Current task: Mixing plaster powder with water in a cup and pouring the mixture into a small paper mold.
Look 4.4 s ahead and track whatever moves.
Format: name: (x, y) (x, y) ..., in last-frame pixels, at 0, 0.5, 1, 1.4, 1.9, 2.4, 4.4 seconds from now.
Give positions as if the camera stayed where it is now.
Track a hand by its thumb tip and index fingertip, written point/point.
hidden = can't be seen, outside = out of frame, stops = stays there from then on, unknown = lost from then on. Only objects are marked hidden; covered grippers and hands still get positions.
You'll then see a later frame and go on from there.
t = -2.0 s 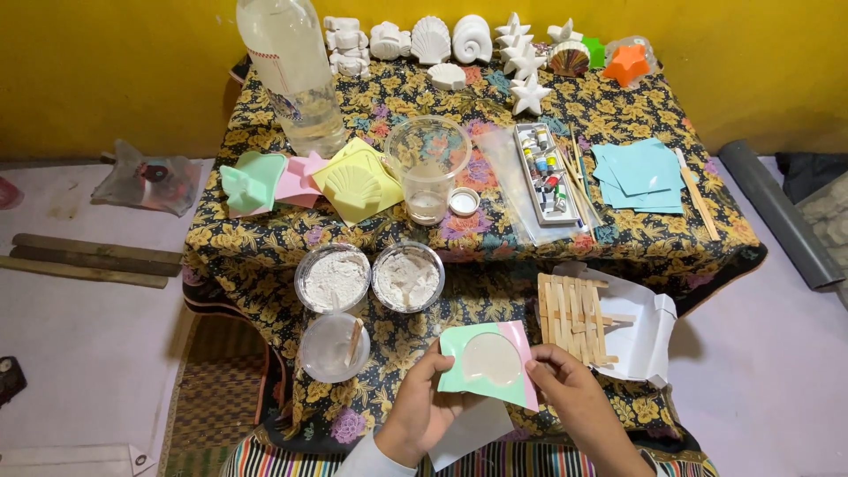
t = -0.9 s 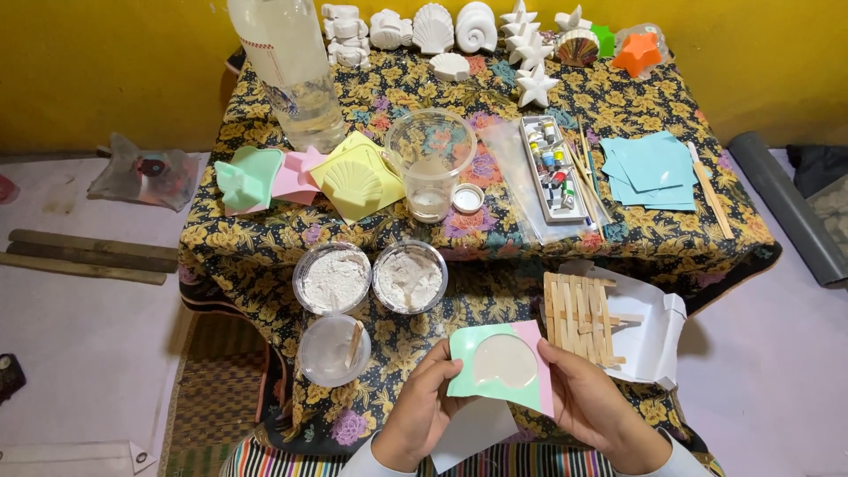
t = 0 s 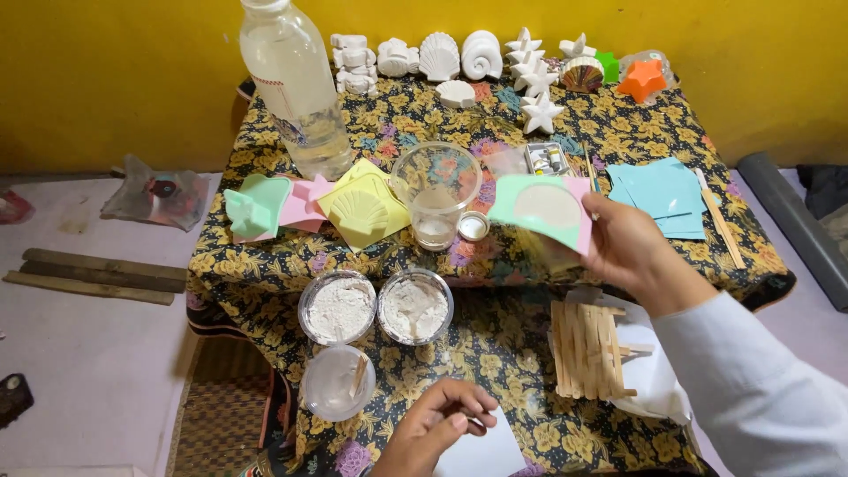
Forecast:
green and pink mold filled with plaster: (543, 209) (495, 151) (490, 135) (479, 138) (467, 155) (462, 161) (460, 164)
white paper card: (482, 448) (482, 448) (482, 448) (482, 448) (482, 448) (482, 448) (598, 261)
left hand: (462, 405)/(477, 406) (437, 445)/(447, 433) (369, 116)/(381, 112) (429, 128)/(424, 115) (438, 148)/(442, 139) (433, 152)/(434, 148) unknown
right hand: (585, 198)/(564, 202) (531, 142)/(521, 140) (525, 128)/(521, 136) (512, 126)/(507, 138) (495, 149)/(491, 154) (489, 143)/(492, 156) (653, 267)/(646, 242)

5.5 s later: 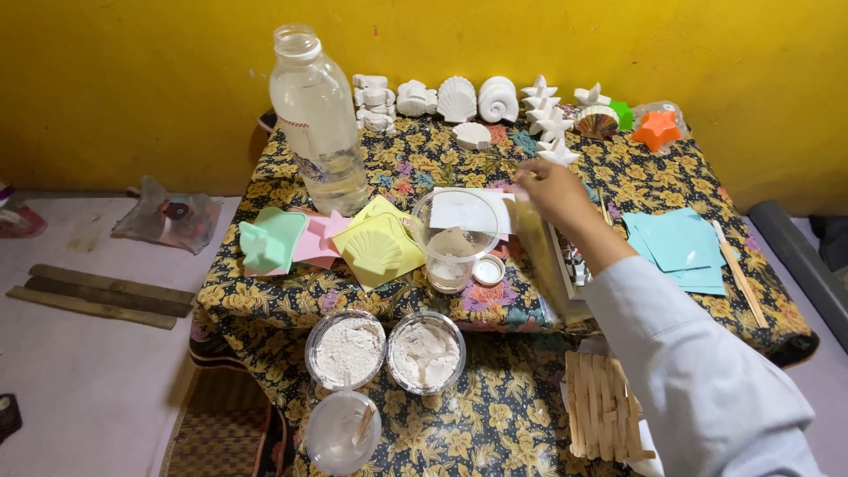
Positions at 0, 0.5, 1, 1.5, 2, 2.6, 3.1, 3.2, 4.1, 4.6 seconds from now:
clear plastic mixing cup: (453, 238) (467, 253) (531, 340) (554, 359) outside (496, 465) (511, 443) (514, 443) (484, 467) (493, 475)
wooden stirring stick: (363, 425) (363, 425) (363, 425) (363, 425) (363, 425) (363, 425) (363, 425) (363, 425) (413, 449) (487, 465)
flat wooden craft stick: (743, 285) (743, 285) (743, 285) (743, 285) (743, 285) (751, 269) (739, 287) stops
right hand: (511, 182)/(513, 170) (485, 222)/(482, 215) (592, 374)/(578, 327) (626, 422)/(612, 377) (567, 466)/(540, 445) (777, 311)/(761, 308) (668, 353)/(678, 316) (601, 406)/(598, 369) outside/(456, 445) outside

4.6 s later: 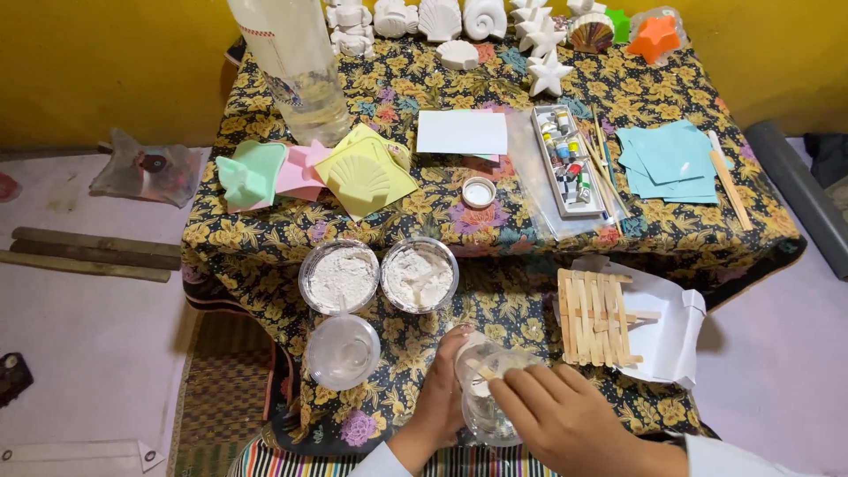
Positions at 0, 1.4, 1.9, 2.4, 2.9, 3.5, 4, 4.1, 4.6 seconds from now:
wooden stirring stick: (485, 372) (484, 379) (486, 378) (482, 375) (485, 365) (497, 368) (488, 393) (492, 391) (498, 372)
left hand: (498, 394)/(465, 339) (494, 386)/(465, 337) (491, 380)/(466, 337) (491, 385)/(469, 336) (492, 383)/(467, 335) (492, 381)/(466, 336) (463, 373)/(461, 341) (481, 379)/(461, 342) (481, 378)/(462, 341)
right hand: (497, 402)/(495, 384) (508, 401)/(496, 388) (500, 406)/(493, 391) (498, 391)/(486, 374) (499, 390)/(490, 372) (499, 404)/(500, 388) (490, 455)/(498, 415) (496, 438)/(499, 411) (512, 409)/(504, 392)

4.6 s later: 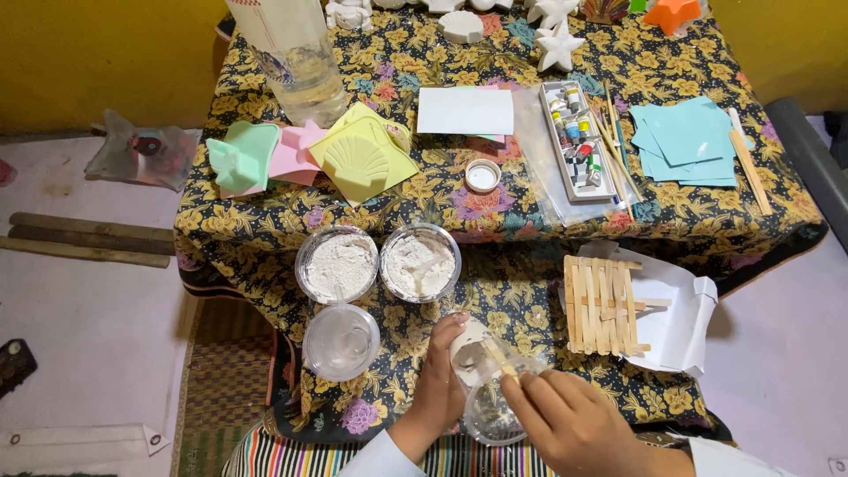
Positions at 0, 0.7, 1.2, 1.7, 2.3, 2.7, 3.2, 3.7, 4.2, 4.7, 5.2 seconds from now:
white paper card: (465, 111) (465, 111) (465, 111) (465, 111) (465, 111) (465, 111) (465, 111) (460, 108) (458, 91) (509, 27) (462, 98)
clear plastic mixing cup: (494, 380) (490, 379) (491, 379) (494, 377) (491, 374) (490, 372) (488, 361) stops
wooden stirring stick: (500, 360) (511, 379) (507, 396) (503, 389) (478, 373) (490, 357) (490, 371) stops
left hand: (482, 365)/(462, 329) (465, 356)/(450, 327) (444, 358)/(449, 325) (450, 351)/(453, 326) (468, 356)/(454, 328) (479, 362)/(455, 325) (494, 371)/(452, 314) (483, 376)/(450, 316) (482, 378)/(454, 316) (484, 371)/(452, 317) (484, 370)/(453, 317)
right hand: (513, 399)/(506, 382) (527, 421)/(533, 400) (518, 460)/(525, 415) (518, 428)/(523, 408) (490, 402)/(488, 401) (505, 374)/(501, 371) (539, 263)/(533, 245) (508, 142)/(492, 123) (506, 99)/(503, 82) (547, 57)/(541, 48) (503, 123)/(500, 111)

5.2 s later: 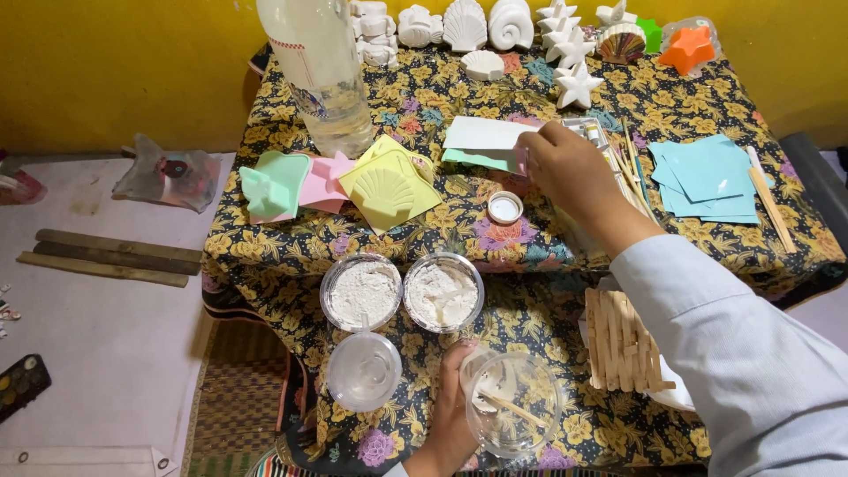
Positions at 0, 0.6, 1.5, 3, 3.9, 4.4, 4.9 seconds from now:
white paper card: (488, 135) (489, 141) (485, 139) (554, 181) stops
clear plastic mixing cup: (510, 401) (511, 401) (509, 397) (504, 395) (507, 392) (499, 372) (498, 355)
clear plastic spoon: (443, 303) (443, 303) (443, 303) (455, 295) (466, 276) (477, 269) (485, 260)
right hand: (527, 159)/(525, 148) (535, 175)/(532, 170) (537, 169)/(516, 161) (469, 301)/(457, 257) (486, 260)/(478, 265) (518, 239)/(504, 251) (536, 230)/(525, 238)

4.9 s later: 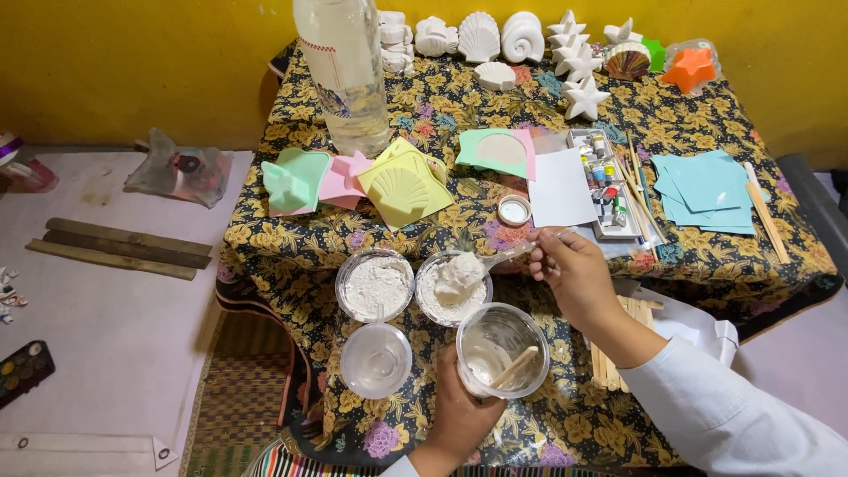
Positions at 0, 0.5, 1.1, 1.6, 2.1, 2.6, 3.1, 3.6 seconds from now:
clear plastic mixing cup: (501, 352) (502, 353) (497, 365) (509, 364) (513, 368) (509, 367) (506, 358) (503, 353)
clear plastic spoon: (492, 261) (534, 308) (513, 372) (507, 265) (475, 285) (480, 273) (490, 260) (538, 302)
right hand: (542, 233)/(532, 240) (592, 271)/(576, 278) (539, 398)/(536, 389) (542, 249)/(530, 249) (475, 262)/(478, 279) (510, 241)/(502, 254) (534, 226)/(522, 236) (588, 260)/(577, 273)

